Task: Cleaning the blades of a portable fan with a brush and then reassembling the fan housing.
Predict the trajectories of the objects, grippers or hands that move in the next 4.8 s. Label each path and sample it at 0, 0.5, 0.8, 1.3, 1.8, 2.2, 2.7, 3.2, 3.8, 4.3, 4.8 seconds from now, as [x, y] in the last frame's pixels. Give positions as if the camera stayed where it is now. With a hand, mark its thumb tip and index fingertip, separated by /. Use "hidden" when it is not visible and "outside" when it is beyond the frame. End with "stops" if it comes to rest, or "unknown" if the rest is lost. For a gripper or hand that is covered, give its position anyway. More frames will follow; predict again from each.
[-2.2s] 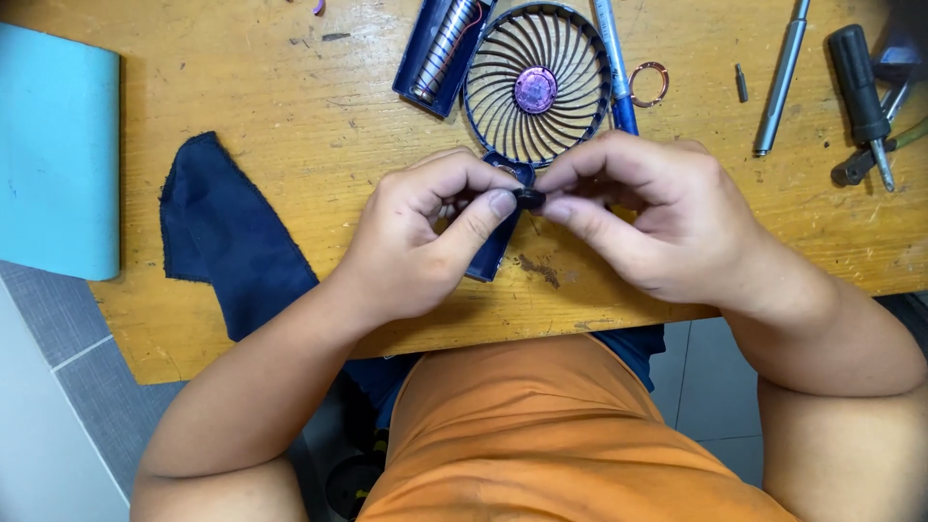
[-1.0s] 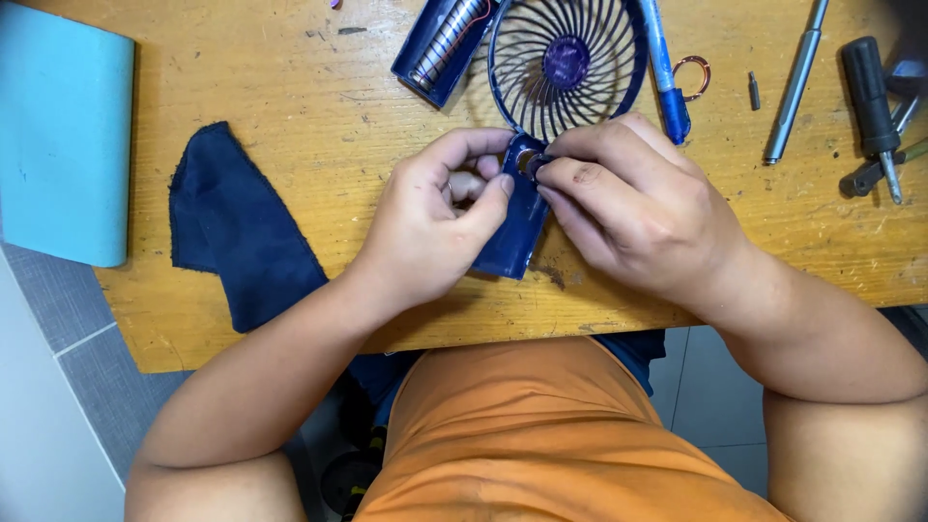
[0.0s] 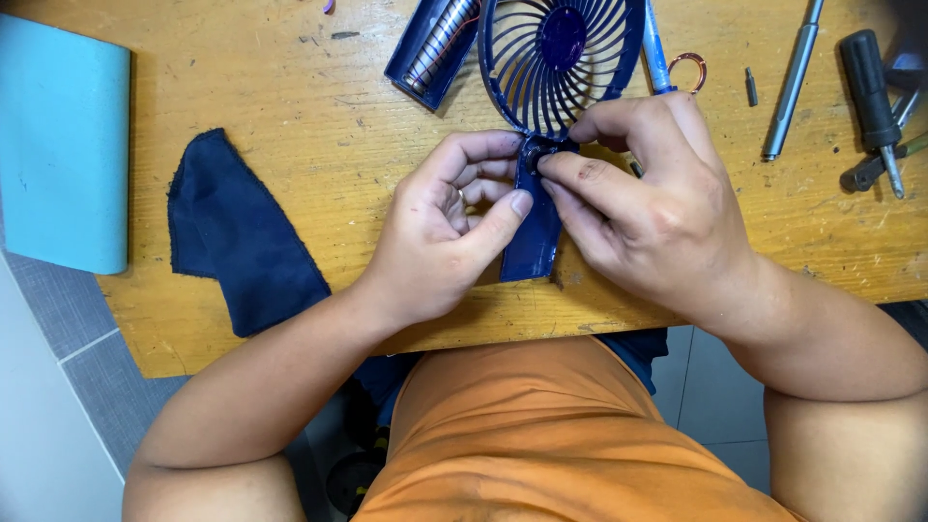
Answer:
navy fan front housing with spiral grille: [554, 87] [527, 81] [519, 81] [525, 95] [557, 132] [610, 210] [608, 315] [613, 357] [602, 198] [606, 215] [554, 227]
navy fan rear housing with battery: [438, 43] [438, 43] [438, 43] [438, 43] [438, 43] [438, 43] [438, 43] [438, 43] [438, 43] outside outside
small oval fan button: [538, 160] [503, 152] hidden hidden hidden hidden hidden hidden [581, 108] [548, 136] [518, 161]
left hand: [524, 203]/[519, 149] [475, 173]/[480, 136] [492, 167]/[479, 153] [481, 180]/[475, 158] [489, 219]/[510, 239] [518, 256]/[578, 181] [506, 303]/[502, 312] [511, 300]/[525, 317] [489, 74]/outside [482, 48]/outside [360, 47]/outside
right hand: [547, 169]/[547, 160] [526, 214]/[521, 163] [566, 228]/[549, 201] [568, 197]/[559, 126] [548, 242]/[528, 192] [558, 276]/[512, 173] [562, 301]/[504, 243] [570, 332]/[507, 316] [611, 130]/[599, 104] [592, 189]/[578, 142] [555, 193]/[536, 156]

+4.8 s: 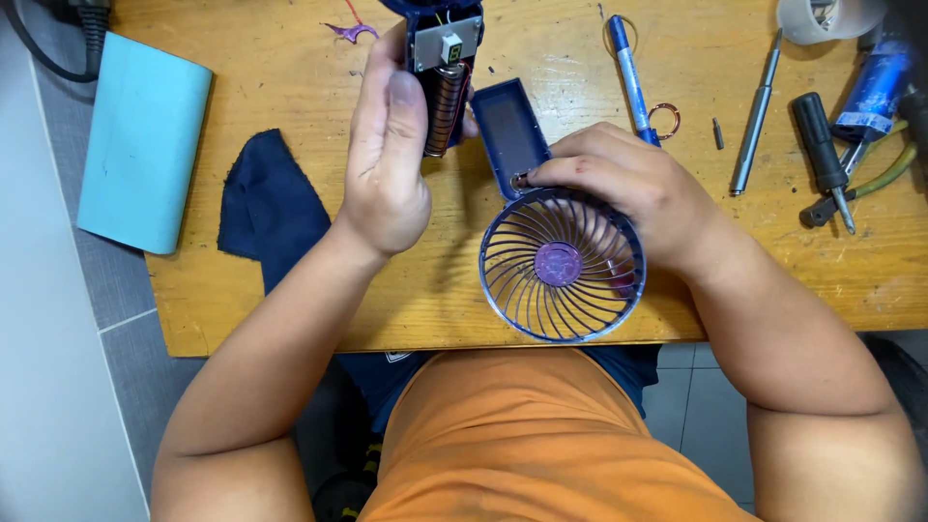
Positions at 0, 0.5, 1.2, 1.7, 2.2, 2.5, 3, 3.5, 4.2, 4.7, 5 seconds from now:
navy fan front housing with spiral grille: [548, 236] [564, 233] [558, 257] [570, 251] [587, 247] [597, 224] [618, 138] [623, 128] [624, 131] [618, 139] [617, 145]
navy fan rear housing with battery: [444, 43] [535, 26] [610, 188] [595, 169] [617, 149] [626, 133] [614, 64] [632, 67] [635, 78] [624, 88] [621, 102]
left hand: [408, 81]/[436, 25] [498, 121]/[534, 49] [486, 166]/[568, 123] [486, 177]/[543, 113] [489, 172]/[554, 105] [502, 164]/[560, 92] [491, 144]/[513, 55] [492, 141]/[512, 51] [499, 152]/[521, 63] [504, 167]/[517, 75] [501, 165]/[511, 79]
right hand: [549, 206]/[535, 177] [555, 223]/[532, 166] [594, 178]/[577, 187] [601, 169]/[561, 139] [642, 131]/[569, 106] [689, 86]/[564, 71] [779, 39]/[582, 53] [782, 39]/[601, 38] [781, 43]/[599, 48] [774, 44]/[601, 49] [714, 106]/[608, 101]

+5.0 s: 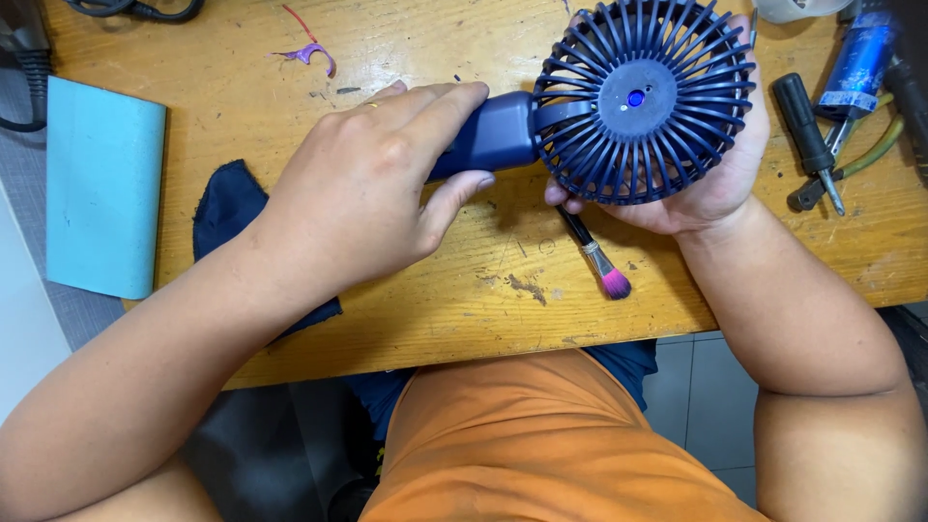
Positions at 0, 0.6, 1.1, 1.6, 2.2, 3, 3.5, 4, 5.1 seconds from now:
navy fan front housing with spiral grille: [600, 142] [607, 132] [619, 128] [579, 134] [565, 178] [532, 146] [456, 102] [464, 113] [479, 96]
navy fan rear housing with battery: [599, 109] [605, 100] [619, 94] [582, 111] [564, 169] [521, 130] [449, 88] [459, 103] [481, 86]
left hand: [480, 180]/[481, 89] [482, 174]/[483, 90] [494, 172]/[495, 87] [494, 209]/[484, 117] [526, 244]/[541, 251] [490, 209]/[531, 212] [470, 173]/[497, 145] [486, 183]/[512, 163] [490, 193]/[517, 170]
right hand: [699, 89]/[588, 92] [746, 42]/[578, 52] [779, 20]/[574, 36] [696, 77]/[562, 73] [639, 103]/[544, 147] [635, 96]/[577, 108] [557, 172]/[546, 193] [518, 233]/[523, 225] [529, 243]/[512, 233]

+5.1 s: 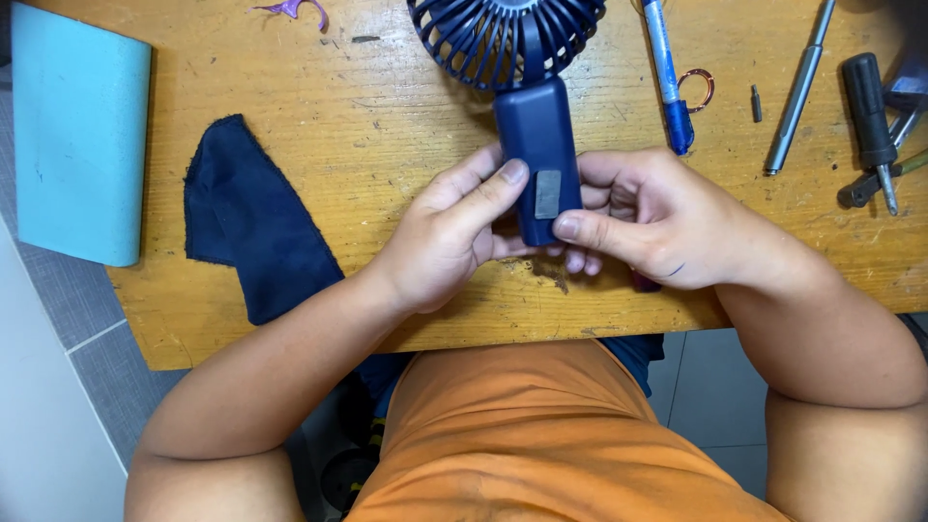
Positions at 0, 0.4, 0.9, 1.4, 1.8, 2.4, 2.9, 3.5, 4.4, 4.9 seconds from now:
navy fan front housing with spiral grille: [515, 58] [490, 78] [453, 102] [463, 99] [456, 71] [431, 68] [439, 74] [479, 60] [450, 88] [442, 90]
navy fan rear housing with battery: [518, 46] [508, 59] [498, 67] [556, 83] [590, 69] [619, 57] [595, 60] [609, 54] [515, 82] [509, 81]
left hand: [520, 174]/[549, 148] [495, 165]/[512, 170] [521, 194]/[553, 119] [532, 199]/[549, 119] [502, 156]/[540, 126] [465, 130]/[502, 115] [471, 140]/[504, 115] [496, 169]/[536, 131] [531, 193]/[529, 143] [533, 196]/[536, 148]
right hand: [559, 233]/[538, 219] [569, 252]/[536, 236] [593, 263]/[583, 151] [576, 265]/[602, 127] [581, 247]/[599, 114] [612, 242]/[590, 119] [564, 248]/[552, 150] [558, 236]/[575, 116] [540, 249]/[562, 128] [542, 249]/[565, 131]

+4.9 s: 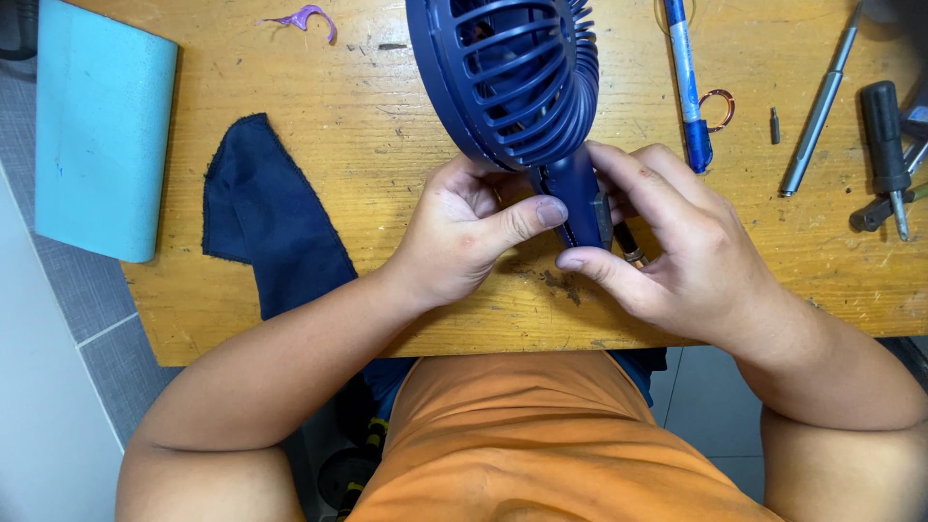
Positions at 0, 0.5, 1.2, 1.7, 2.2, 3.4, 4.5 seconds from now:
navy fan front housing with spiral grille: [471, 101] [466, 98] [448, 107] [447, 114] [474, 105] [543, 110] [541, 120]
navy fan rear housing with battery: [539, 96] [536, 90] [498, 88] [484, 89] [504, 81] [537, 106] [594, 122]
left hand: [558, 210]/[563, 162] [557, 206]/[557, 159] [545, 192]/[554, 150] [533, 208]/[546, 139] [540, 206]/[567, 141] [552, 220]/[556, 188] [560, 230]/[543, 194]
right hand: [563, 261]/[591, 146] [562, 262]/[587, 146] [564, 290]/[589, 130] [608, 275]/[572, 286] [588, 268]/[595, 275] [604, 218]/[598, 152] [582, 216]/[557, 185]

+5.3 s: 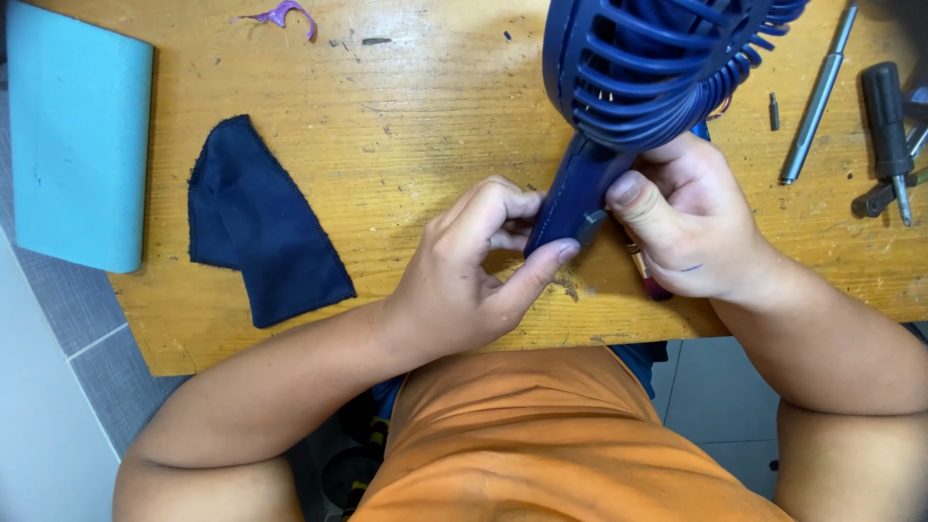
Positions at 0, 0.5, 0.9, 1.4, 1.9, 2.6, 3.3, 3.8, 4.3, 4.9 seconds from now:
navy fan front housing with spiral grille: [587, 94] [609, 73] [575, 92] [625, 110] [616, 202] [585, 207] [583, 214] [580, 212] [596, 152] [580, 161]
navy fan rear housing with battery: [638, 87] [616, 61] [571, 77] [624, 118] [602, 308] [589, 331] [584, 339] [574, 315] [572, 238] [561, 234]
small oval fan button: hidden hidden hidden hidden [604, 142] [604, 131] [609, 143] [647, 171] [664, 144] hidden
left hand: [568, 250]/[543, 219] [555, 218]/[561, 186] [545, 215]/[541, 174] [559, 235]/[544, 198] [515, 356]/[423, 142] [542, 310]/[559, 297] [532, 325]/[546, 296] [515, 329]/[479, 237] [580, 264]/[570, 196] [578, 242]/[564, 188]
right hand: [615, 180]/[582, 159] [597, 188]/[598, 147] [605, 209]/[648, 139] [697, 164]/[694, 110] [673, 262]/[710, 161] [636, 273]/[667, 231] [627, 281]/[687, 236] [653, 233]/[671, 190] [604, 235]/[595, 177] [577, 211]/[592, 162]

